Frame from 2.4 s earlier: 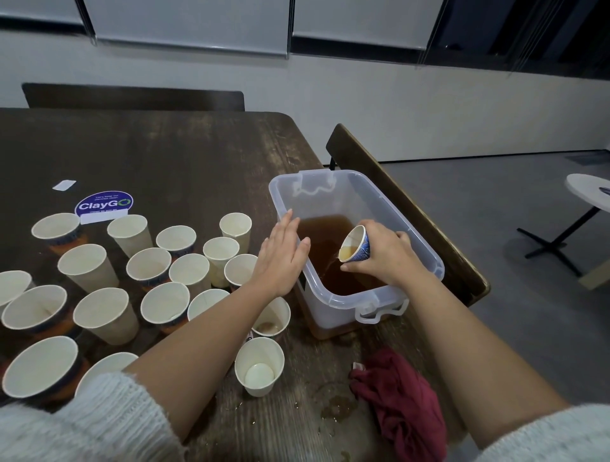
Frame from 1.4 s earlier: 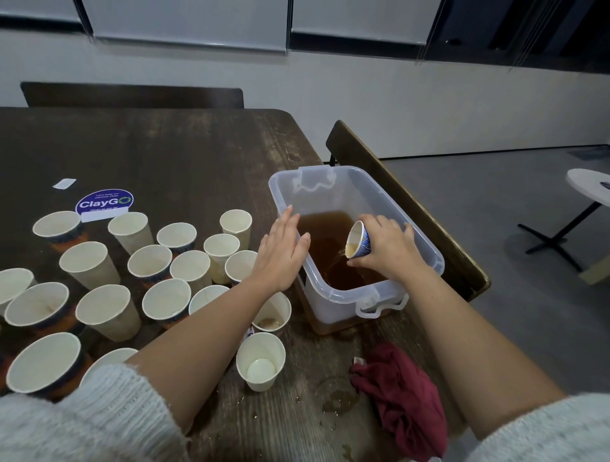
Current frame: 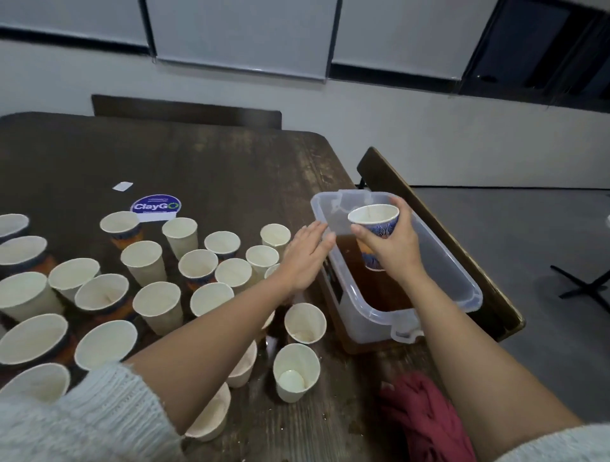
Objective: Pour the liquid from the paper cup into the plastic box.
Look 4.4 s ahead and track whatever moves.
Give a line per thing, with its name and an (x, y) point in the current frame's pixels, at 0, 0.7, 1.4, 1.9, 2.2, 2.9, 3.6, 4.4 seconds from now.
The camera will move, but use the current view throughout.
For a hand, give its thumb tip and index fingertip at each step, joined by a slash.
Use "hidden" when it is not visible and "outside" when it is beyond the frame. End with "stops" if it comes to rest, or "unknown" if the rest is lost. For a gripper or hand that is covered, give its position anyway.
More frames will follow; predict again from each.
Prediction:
blue and orange paper cup: (375, 234) outside outside outside outside outside hidden hidden
white paper cup: hidden hidden hidden outside outside outside (295, 225) (404, 234)
left hand: (332, 231)/(327, 219) outside outside outside outside outside (304, 260)/(294, 230) (344, 245)/(340, 222)
right hand: (352, 226)/(387, 194) outside outside outside outside outside (278, 220)/(289, 201) (382, 229)/(395, 206)

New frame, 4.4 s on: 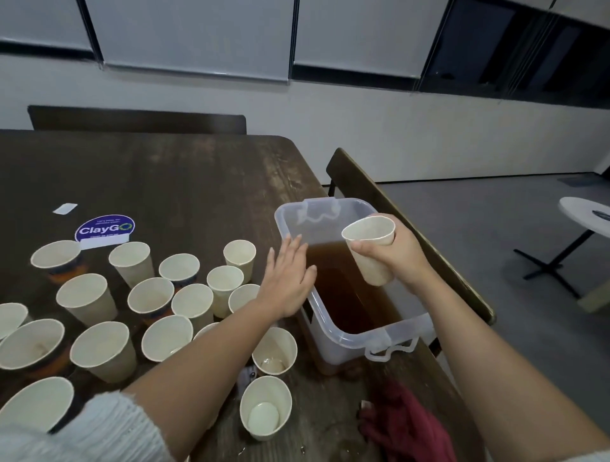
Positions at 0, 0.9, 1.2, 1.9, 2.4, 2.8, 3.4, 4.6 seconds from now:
white paper cup: (372, 249) (384, 245) (385, 246) (382, 244) (381, 246) (378, 247) (374, 249) outside
left hand: (312, 261)/(306, 237) (309, 263)/(307, 243) (308, 262)/(308, 242) (308, 263)/(308, 243) (308, 262)/(307, 243) (308, 263)/(308, 243) (309, 264)/(307, 244) outside/(5, 258)
right hand: (348, 245)/(361, 219) (362, 257)/(375, 226) (362, 260)/(374, 227) (362, 260)/(372, 226) (360, 263)/(368, 226) (358, 266)/(365, 229) (357, 270)/(360, 231) outside/(15, 208)

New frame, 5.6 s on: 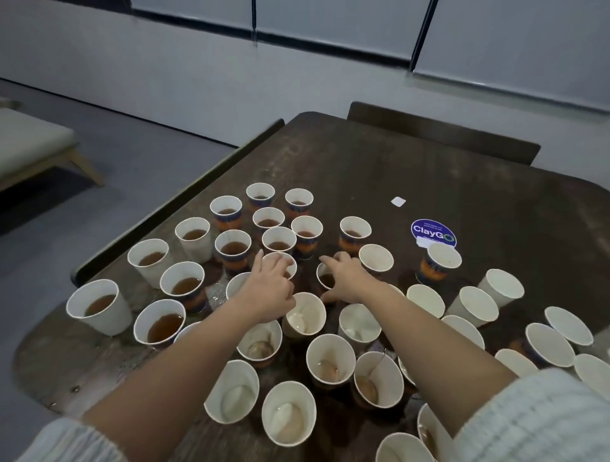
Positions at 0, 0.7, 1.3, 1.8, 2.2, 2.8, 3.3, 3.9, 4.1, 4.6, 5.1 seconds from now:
blue and orange paper cup: (329, 276) (345, 248) outside outside outside outside outside outside outside outside outside
left hand: (293, 291)/(288, 293) (342, 281)/(325, 235) (593, 300)/(571, 249) outside outside outside stops
right hand: (320, 298)/(321, 254) (341, 249)/(335, 214) (598, 259)/outside outside outside outside outside outside outside outside outside

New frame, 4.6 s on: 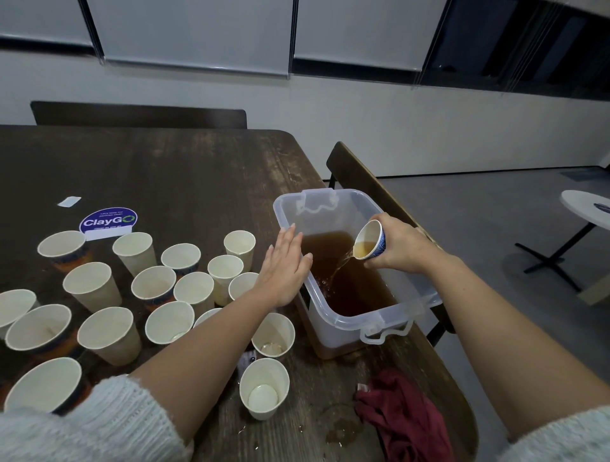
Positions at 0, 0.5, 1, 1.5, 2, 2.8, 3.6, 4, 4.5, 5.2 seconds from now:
blue and orange paper cup: (375, 243) (373, 243) (371, 243) (371, 243) (367, 237) outside outside outside stops
left hand: (307, 251)/(300, 229) (307, 252)/(300, 230) (307, 251)/(300, 229) (307, 251)/(300, 229) (311, 252)/(298, 227) outside outside outside outside outside
right hand: (361, 264)/(366, 224) (360, 264)/(365, 224) (361, 264)/(363, 222) (362, 263)/(361, 222) (359, 260)/(360, 219) outside outside outside outside outside

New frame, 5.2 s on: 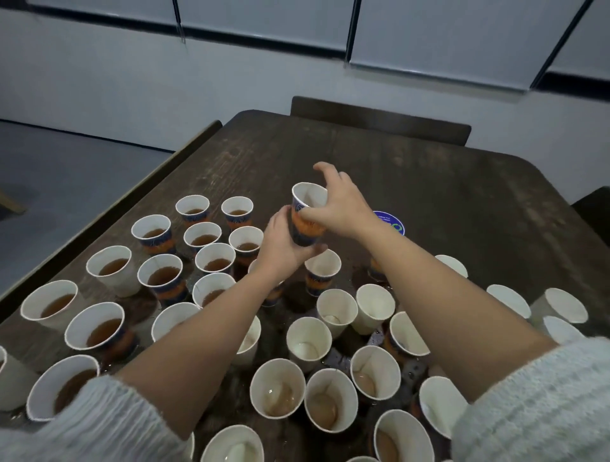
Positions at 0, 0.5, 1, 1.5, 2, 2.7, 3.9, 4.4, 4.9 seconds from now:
blue and orange paper cup: (308, 213) (462, 224) outside outside outside outside outside outside outside
left hand: (330, 244)/(298, 209) (485, 263)/(460, 221) outside outside outside stops
right hand: (299, 209)/(314, 163) (465, 230)/(502, 178) outside outside outside outside outside outside outside

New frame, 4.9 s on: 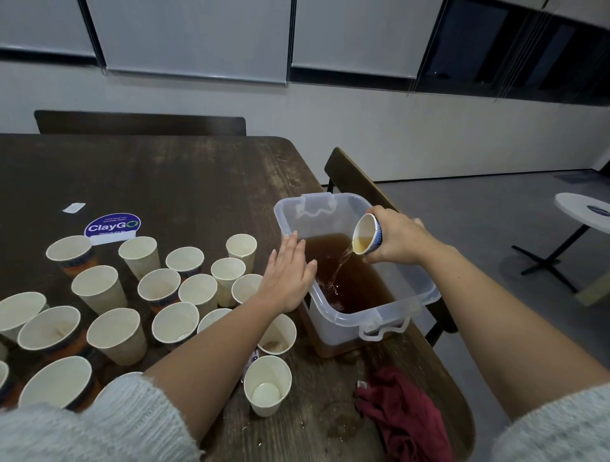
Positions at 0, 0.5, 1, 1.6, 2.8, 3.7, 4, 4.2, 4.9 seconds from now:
blue and orange paper cup: (372, 235) (369, 236) (369, 237) (368, 242) outside outside outside outside outside
left hand: (312, 258)/(302, 237) (311, 258)/(301, 237) (311, 258)/(302, 237) (311, 258)/(302, 236) outside outside outside outside outside
right hand: (359, 258)/(364, 216) (359, 259)/(363, 217) (360, 260)/(361, 216) (364, 262)/(356, 219) outside outside outside outside outside

